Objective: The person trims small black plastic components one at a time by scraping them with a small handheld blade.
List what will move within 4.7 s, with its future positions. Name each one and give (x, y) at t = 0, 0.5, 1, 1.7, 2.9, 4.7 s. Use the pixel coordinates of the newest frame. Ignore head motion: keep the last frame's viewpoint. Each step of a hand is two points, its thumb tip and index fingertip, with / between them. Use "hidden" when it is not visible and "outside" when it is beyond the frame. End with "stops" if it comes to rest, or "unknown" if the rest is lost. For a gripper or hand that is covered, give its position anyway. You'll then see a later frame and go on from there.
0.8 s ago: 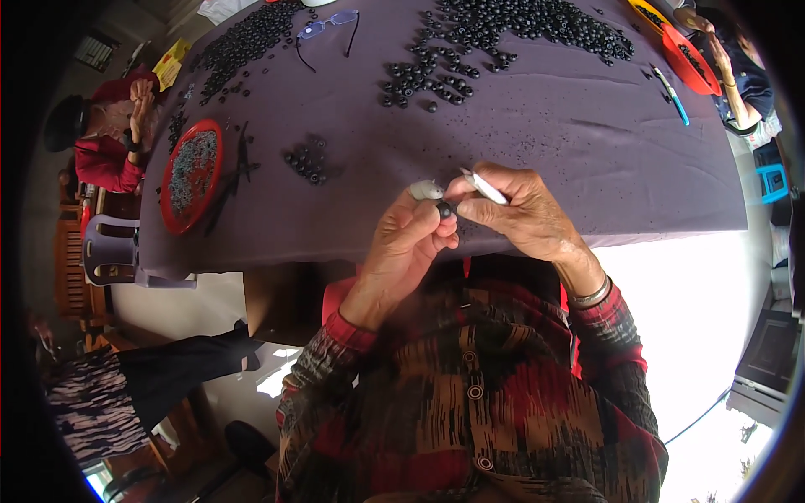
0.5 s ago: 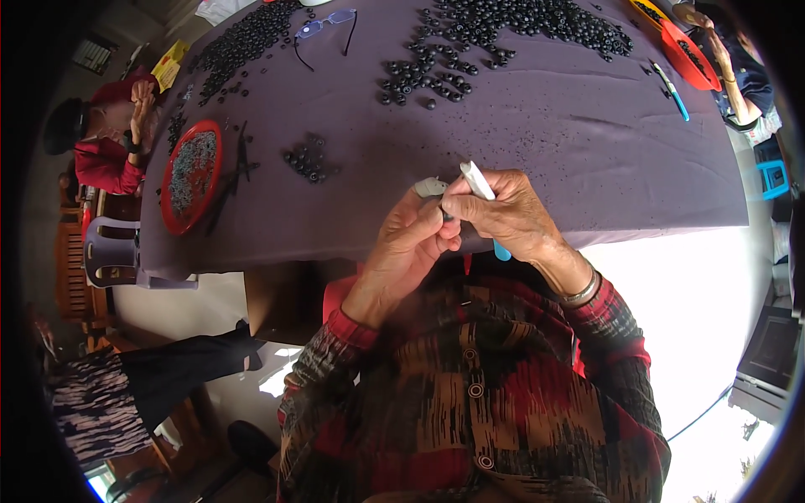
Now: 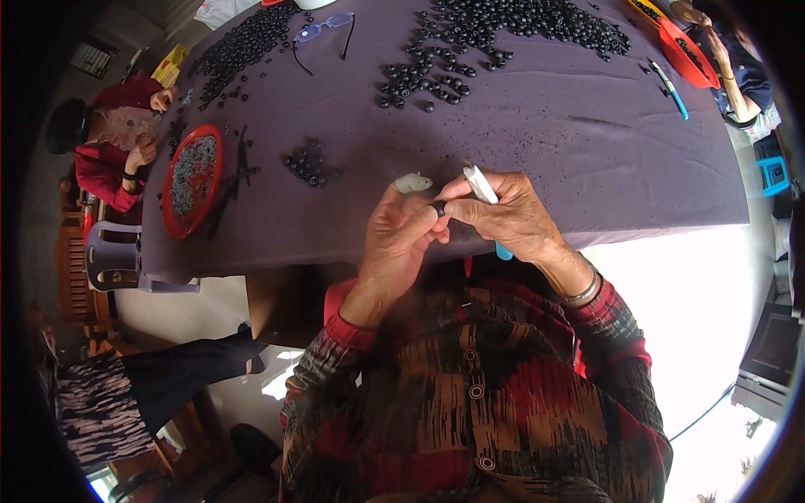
white and blue craft knife: (487, 197) (487, 193) (481, 200) (484, 134) (491, 193) (453, 202)
small black plastic component: hidden hidden hidden hidden (442, 201) (414, 185)
left hand: (433, 209)/(428, 181) (434, 206)/(427, 180) (432, 209)/(430, 184) (365, 181)/(363, 174) (428, 201)/(445, 185) (403, 182)/(418, 181)
right hand: (447, 202)/(440, 200) (451, 204)/(444, 200) (446, 216)/(432, 200) (470, 144)/(482, 141) (448, 212)/(436, 191) (430, 196)/(418, 180)

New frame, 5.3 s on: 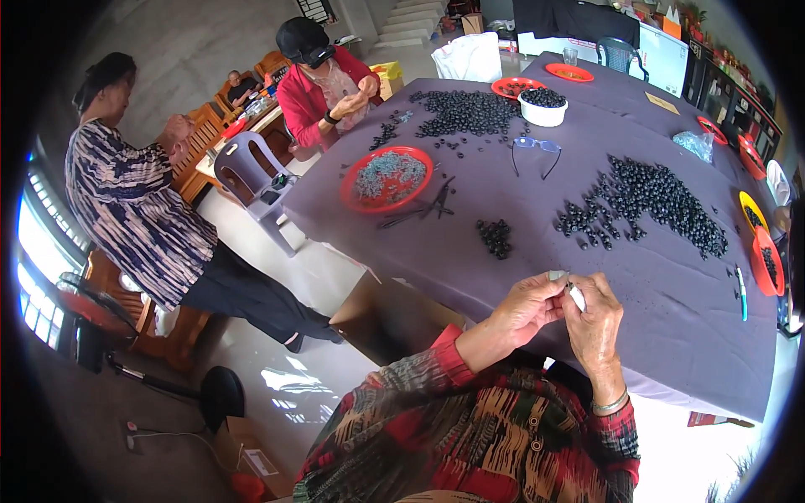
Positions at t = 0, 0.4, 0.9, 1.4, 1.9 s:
white and blue craft knife: (577, 298) (580, 300) (580, 301) (593, 303) (613, 289)
right hand: (568, 294)/(571, 278) (571, 298)/(573, 281) (568, 298)/(573, 281) (579, 299)/(582, 285) (613, 295)/(620, 280)

